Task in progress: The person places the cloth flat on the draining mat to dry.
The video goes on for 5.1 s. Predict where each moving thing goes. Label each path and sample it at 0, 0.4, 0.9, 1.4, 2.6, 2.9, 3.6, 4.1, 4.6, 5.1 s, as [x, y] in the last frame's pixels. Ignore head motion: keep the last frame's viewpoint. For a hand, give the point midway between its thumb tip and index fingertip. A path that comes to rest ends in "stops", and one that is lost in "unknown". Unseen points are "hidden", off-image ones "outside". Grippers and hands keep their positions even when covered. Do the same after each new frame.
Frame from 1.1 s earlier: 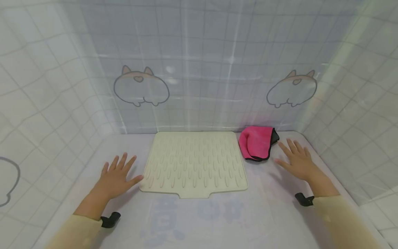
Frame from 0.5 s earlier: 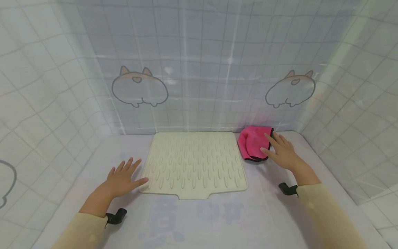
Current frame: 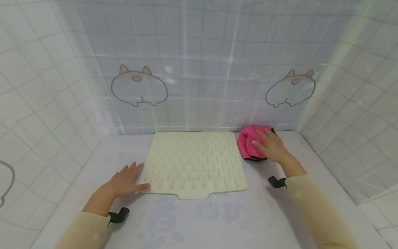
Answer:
pink cloth with black trim: [255, 143] [255, 143] [255, 143] [255, 143] [255, 146] [255, 147] [248, 143] [240, 138] [227, 139] [209, 142]
right hand: [250, 136] [244, 132] [238, 129] [239, 129] [252, 129] [255, 128] [255, 124] [248, 117] [233, 117] [212, 119]

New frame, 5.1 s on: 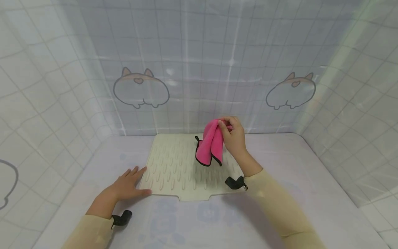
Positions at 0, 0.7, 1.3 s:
pink cloth with black trim: [210, 143] [192, 151] [193, 158]
right hand: [213, 121] [191, 130] [189, 146]

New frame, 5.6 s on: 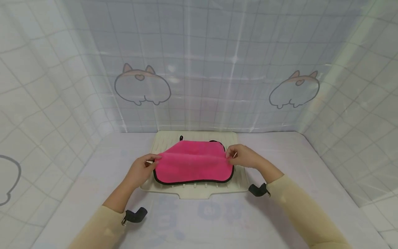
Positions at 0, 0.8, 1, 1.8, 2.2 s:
left hand: [153, 161] [155, 170] [155, 170] [157, 155] [159, 155]
right hand: [223, 162] [223, 172] [222, 174] [218, 151] [216, 149]

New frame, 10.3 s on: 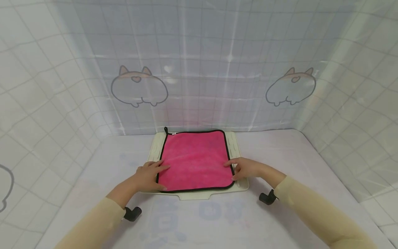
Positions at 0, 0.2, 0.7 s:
right hand: [222, 174] [222, 175] [213, 166]

